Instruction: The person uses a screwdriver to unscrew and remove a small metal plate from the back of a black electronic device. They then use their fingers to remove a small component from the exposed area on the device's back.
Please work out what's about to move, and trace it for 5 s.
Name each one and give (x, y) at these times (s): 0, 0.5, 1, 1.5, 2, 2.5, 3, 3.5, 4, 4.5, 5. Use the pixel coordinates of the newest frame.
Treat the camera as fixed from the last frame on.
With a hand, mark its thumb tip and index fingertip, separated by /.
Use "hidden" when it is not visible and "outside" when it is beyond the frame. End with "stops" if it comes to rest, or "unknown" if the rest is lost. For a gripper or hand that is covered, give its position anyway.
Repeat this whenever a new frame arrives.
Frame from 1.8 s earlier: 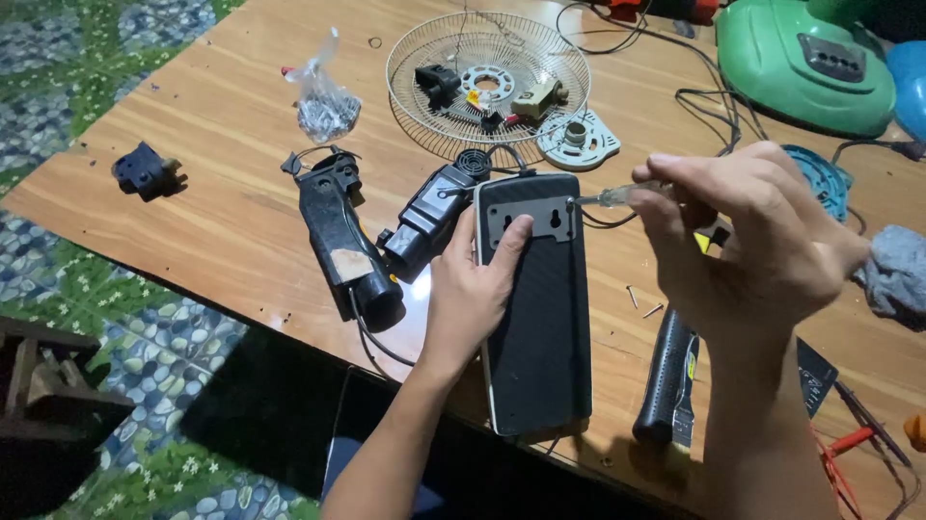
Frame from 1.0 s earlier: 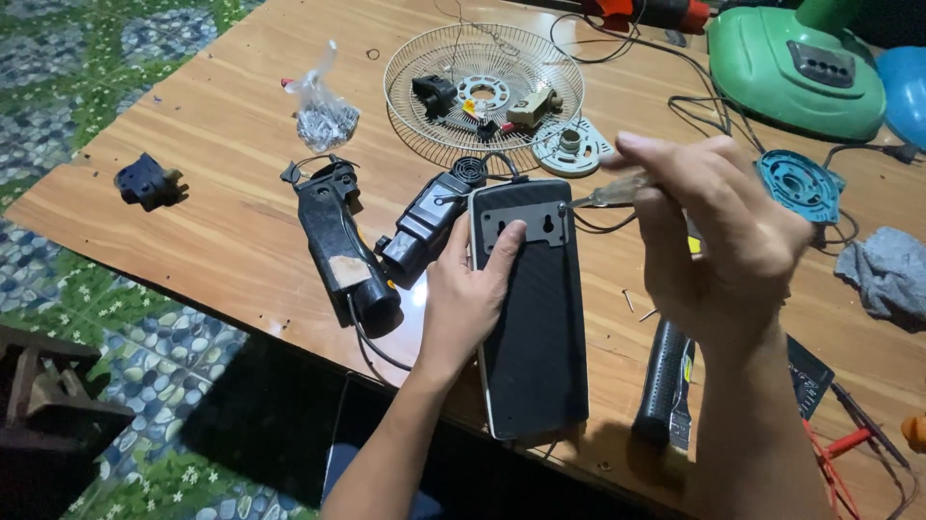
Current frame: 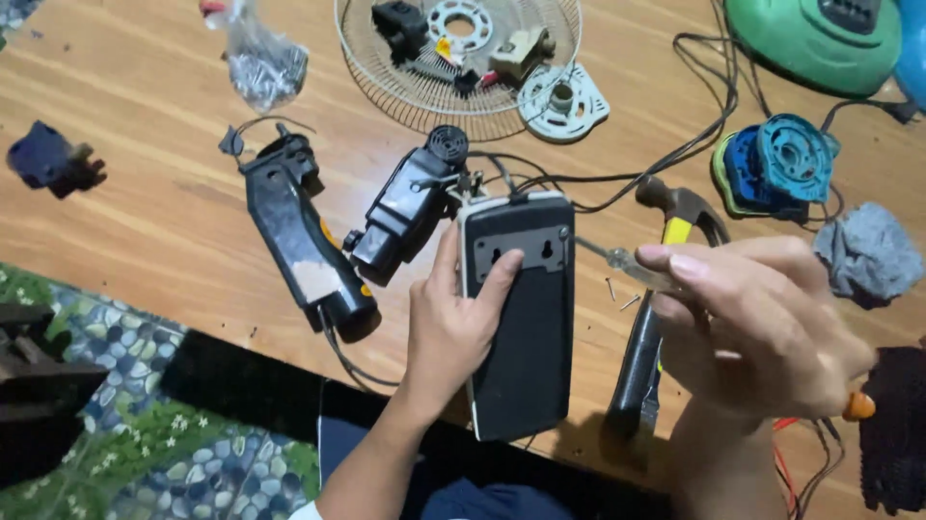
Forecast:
clear-handled screwdriver: (639, 270) (659, 284) (631, 282) (640, 275) (654, 276) (651, 276) (652, 285) (661, 286) (675, 282) stops
black device with metal mounting plate: (519, 318) (523, 330) (524, 333) (525, 337) (526, 339) (524, 344) (530, 343) (532, 352) stops
small silver screw: (564, 234) (570, 244) (572, 244) (576, 247) (582, 251) (576, 254) (582, 254) (594, 267) (592, 275) (603, 276) (603, 278)
left hand: (513, 255)/(491, 221) (518, 268)/(492, 218) (519, 269)/(491, 218) (520, 270)/(490, 223) (521, 274)/(461, 227) (520, 274)/(494, 235) (524, 271)/(503, 230) (528, 277)/(496, 221) (522, 280)/(499, 230) stops
right hand: (656, 292)/(674, 270) (697, 319)/(744, 300) (656, 324)/(665, 290) (677, 288)/(677, 266) (684, 310)/(693, 256) (667, 284)/(706, 279) (650, 297)/(690, 287) (672, 290)/(681, 280) (706, 292)/(718, 255) (712, 296)/(716, 257) (702, 301)/(705, 253)

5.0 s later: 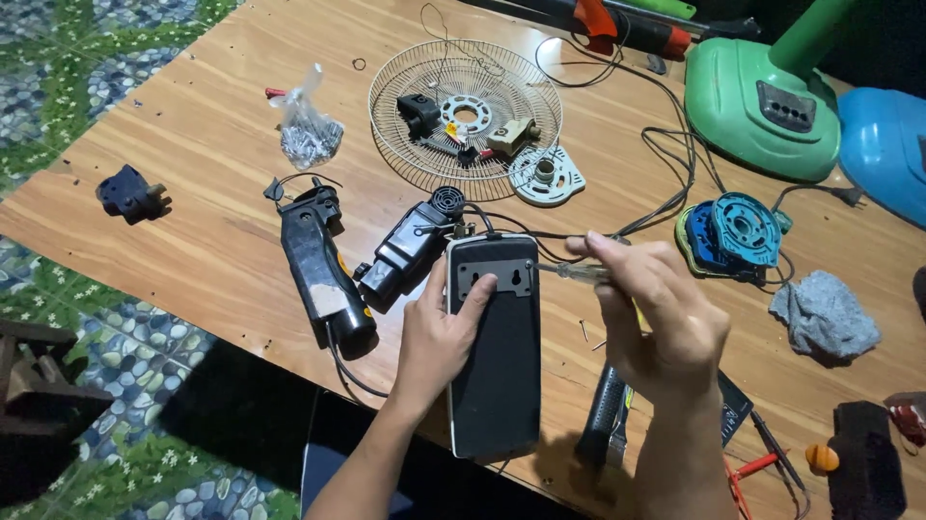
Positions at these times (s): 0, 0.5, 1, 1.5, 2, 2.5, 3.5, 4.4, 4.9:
clear-handled screwdriver: (582, 272) (577, 273) (572, 275) (566, 277) (561, 279) (564, 279) (566, 276) (569, 275) (560, 274)
right hand: (599, 283)/(596, 246) (595, 289)/(586, 258) (578, 282)/(585, 268) (563, 287)/(583, 273) (579, 288)/(575, 271) (584, 292)/(582, 269) (587, 300)/(579, 258) (579, 281)/(595, 266) (577, 290)/(573, 255)

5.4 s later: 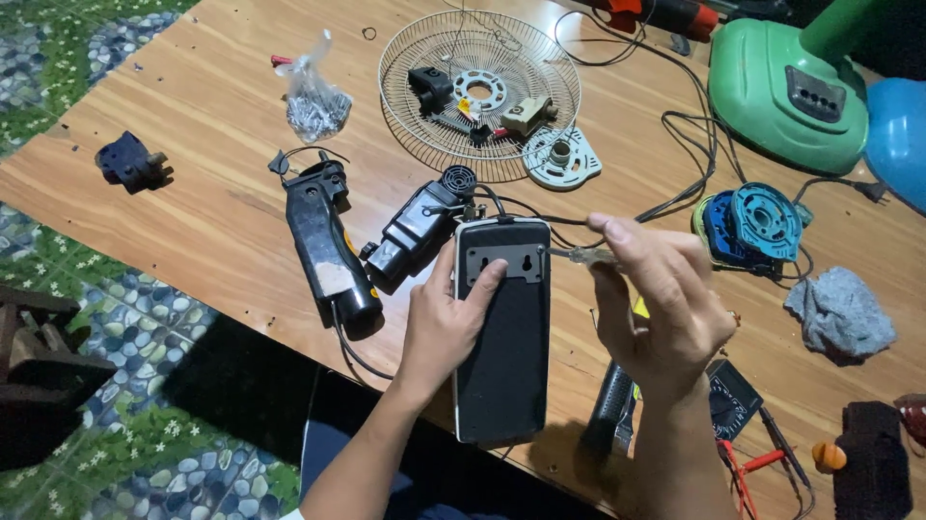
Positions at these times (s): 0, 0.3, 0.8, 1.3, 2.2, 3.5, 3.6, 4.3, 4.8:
clear-handled screwdriver: (590, 256) (573, 265) (590, 258) (593, 261) (583, 264) (600, 258) (602, 257) (602, 266) (596, 263)
right hand: (600, 258)/(613, 236) (581, 274)/(581, 258) (594, 276)/(617, 228) (606, 275)/(612, 245) (595, 276)/(595, 259) (611, 260)/(626, 248) (608, 254)/(620, 240) (593, 268)/(631, 253) (596, 262)/(613, 257)

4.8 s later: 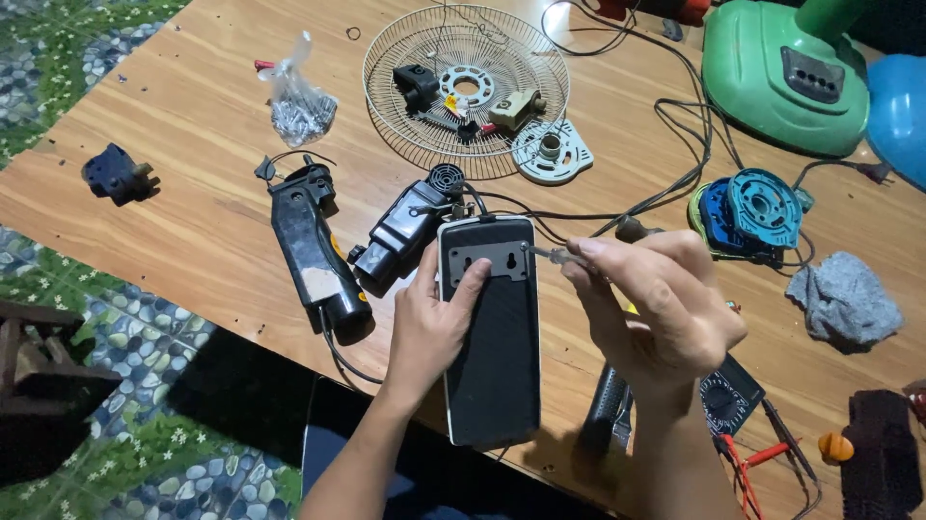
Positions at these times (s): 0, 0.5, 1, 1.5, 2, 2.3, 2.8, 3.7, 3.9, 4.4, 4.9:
clear-handled screwdriver: (572, 260) (574, 260) (550, 260) (546, 260) (560, 261) (561, 261) (551, 263) (547, 256) (569, 257) (559, 261) (619, 277)
right hand: (571, 259)/(587, 253) (570, 267)/(602, 251) (561, 268)/(561, 254) (560, 293)/(542, 256) (568, 272)/(568, 235) (574, 265)/(581, 254) (570, 273)/(566, 248) (555, 271)/(558, 255) (570, 258)/(591, 252) (574, 270)/(572, 253) (668, 280)/(683, 250)

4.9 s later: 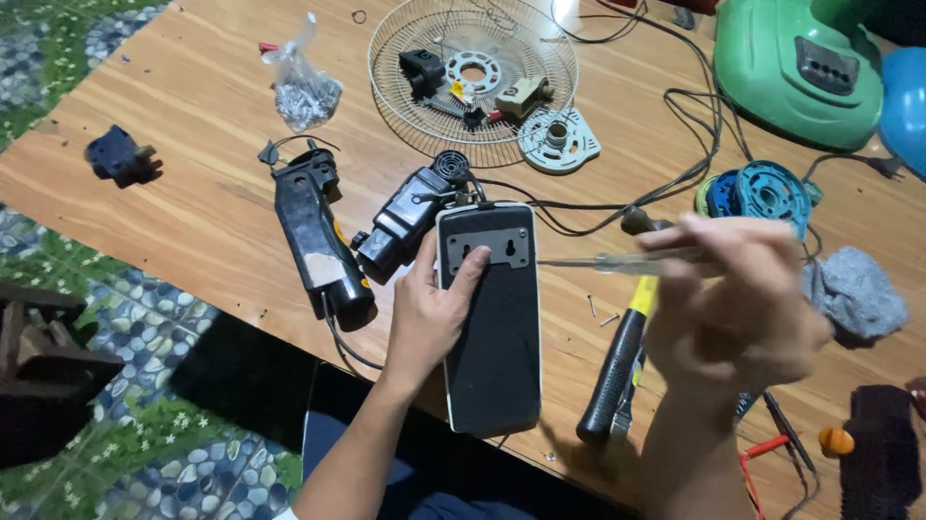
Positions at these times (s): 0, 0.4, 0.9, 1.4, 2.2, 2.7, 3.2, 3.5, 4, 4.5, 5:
clear-handled screwdriver: (625, 263) (726, 250) hidden hidden hidden hidden hidden hidden hidden (504, 298) (482, 311)
black device with metal mounting plate: (489, 319) (485, 312) (485, 312) (478, 319) (467, 316) (466, 320) (467, 318) (472, 318) (473, 319) (478, 319) (481, 318)
small silver screw: (592, 306) (592, 306) hidden hidden (430, 270) (437, 269) (438, 269) (443, 265) (460, 265) stops
left hand: (481, 251)/(470, 229) (491, 287)/(466, 246) (510, 326)/(463, 282) (504, 340)/(456, 314) (493, 343)/(454, 321) (487, 344)/(451, 320) (486, 347)/(452, 322) (489, 351)/(456, 325) (493, 345)/(457, 322) (492, 342)/(461, 300) (494, 341)/(460, 298)
right hand: (675, 265)/(691, 236) (772, 186)/(750, 179) (576, 285)/(596, 282) (588, 291)/(591, 291) (455, 284)/(438, 269) (452, 278)/(436, 268) (450, 281)/(431, 272) (445, 274)/(432, 269) (444, 279)/(453, 241) (526, 298)/(530, 250) (501, 331)/(499, 306)

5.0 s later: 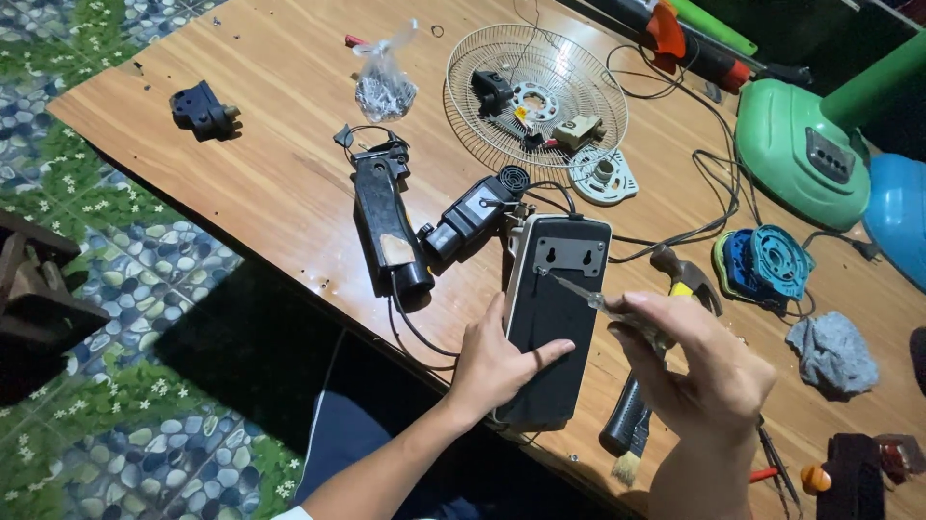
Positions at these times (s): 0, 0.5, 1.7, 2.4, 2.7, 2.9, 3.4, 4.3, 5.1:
clear-handled screwdriver: (608, 306) (605, 306) (604, 307) (587, 306) (586, 304) (597, 304) (590, 309) (586, 301) hidden
right hand: (618, 327)/(633, 303) (616, 329)/(629, 309) (609, 326)/(623, 312) (598, 326)/(595, 310) (603, 334)/(590, 315) (607, 325)/(614, 322) (587, 343)/(618, 325) (605, 333)/(602, 317) (617, 330)/(610, 294)

